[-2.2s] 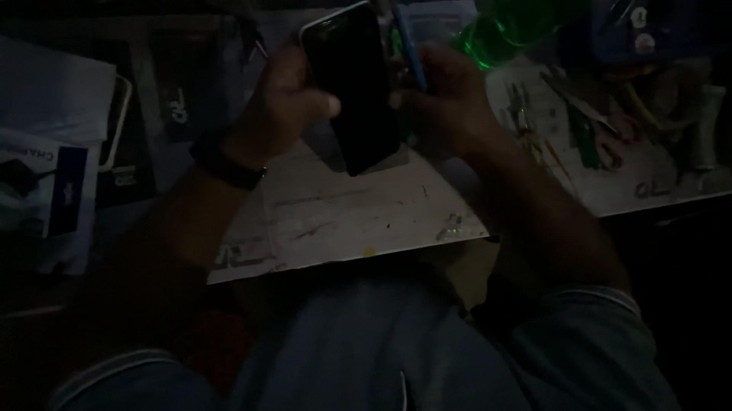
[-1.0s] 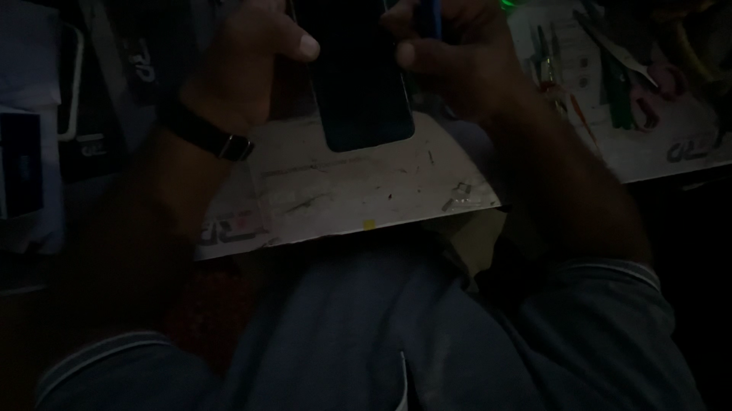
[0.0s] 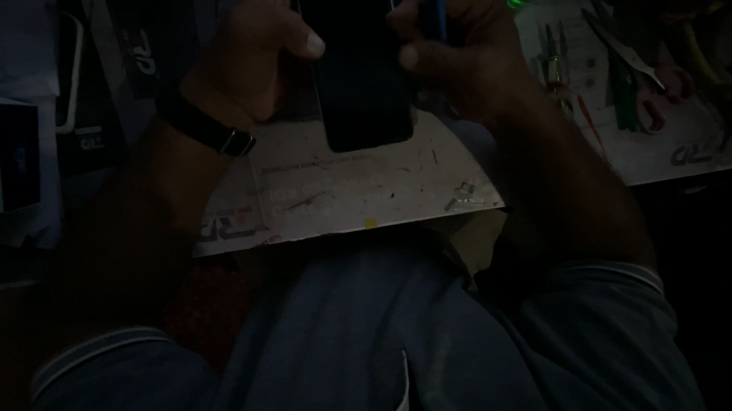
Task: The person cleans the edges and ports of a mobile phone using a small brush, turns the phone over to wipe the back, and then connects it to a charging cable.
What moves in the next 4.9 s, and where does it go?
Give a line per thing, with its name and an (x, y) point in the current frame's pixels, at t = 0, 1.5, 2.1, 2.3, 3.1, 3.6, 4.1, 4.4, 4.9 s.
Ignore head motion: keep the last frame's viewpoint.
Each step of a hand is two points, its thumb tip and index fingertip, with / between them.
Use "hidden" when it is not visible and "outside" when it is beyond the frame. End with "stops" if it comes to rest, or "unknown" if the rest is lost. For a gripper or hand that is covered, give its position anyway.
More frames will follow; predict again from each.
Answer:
smartphone with white edges: (355, 54) (381, 50) outside (298, 11) outside outside outside (296, 5) (296, 5)
blue toothbrush: (437, 16) outside outside outside outside stops
left hand: (319, 50)/outside (368, 73)/outside outside outside outside outside outside outside outside
right hand: (405, 56)/(404, 40) (407, 60)/(421, 35) (437, 20)/(458, 24) (448, 24)/outside (379, 93)/(362, 75) (362, 95)/(352, 95) (355, 105)/(341, 97) (353, 108)/(342, 99) (350, 109)/(341, 97)

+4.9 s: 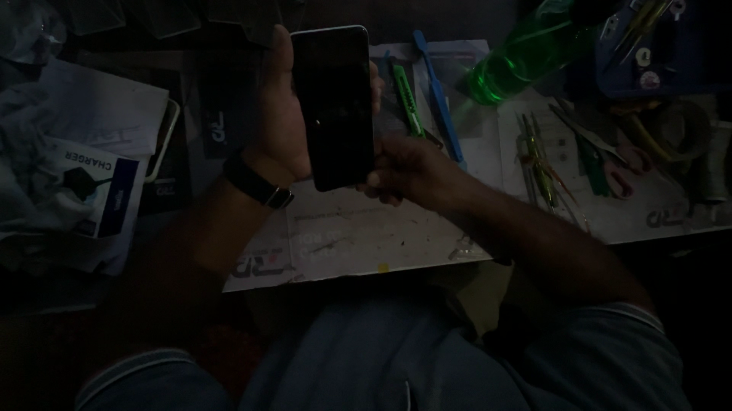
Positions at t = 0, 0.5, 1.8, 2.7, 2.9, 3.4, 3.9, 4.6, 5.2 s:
left hand: (273, 36)/(363, 54) (273, 40)/(365, 64) (273, 45)/(365, 67) (270, 46)/(368, 74) (265, 46)/(365, 66) (267, 43)/(366, 68) (270, 48)/(362, 53) (271, 58)/(357, 53) (272, 49)/(363, 59)

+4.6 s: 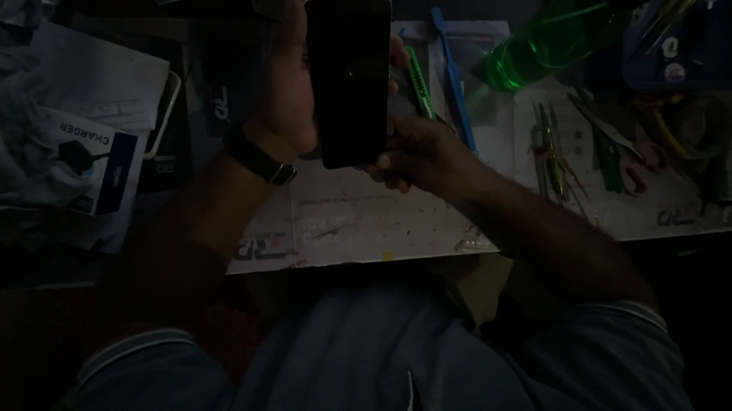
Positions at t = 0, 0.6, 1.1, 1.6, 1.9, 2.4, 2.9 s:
smartphone with white edges: (350, 80) (351, 80) (353, 79) (361, 77) (364, 64) (361, 68) (362, 71)
left hand: (287, 17)/(379, 20) (288, 6)/(384, 26) outside/(393, 17) (318, 0)/(368, 19) (325, 22)/(354, 10) (321, 25)/(363, 17) (341, 28)/(359, 24)
right hand: (378, 159)/(366, 148) (376, 161)/(370, 149) (380, 158)/(370, 150) (384, 164)/(382, 154) (407, 136)/(399, 123) (405, 131)/(387, 118) (383, 167)/(384, 141)

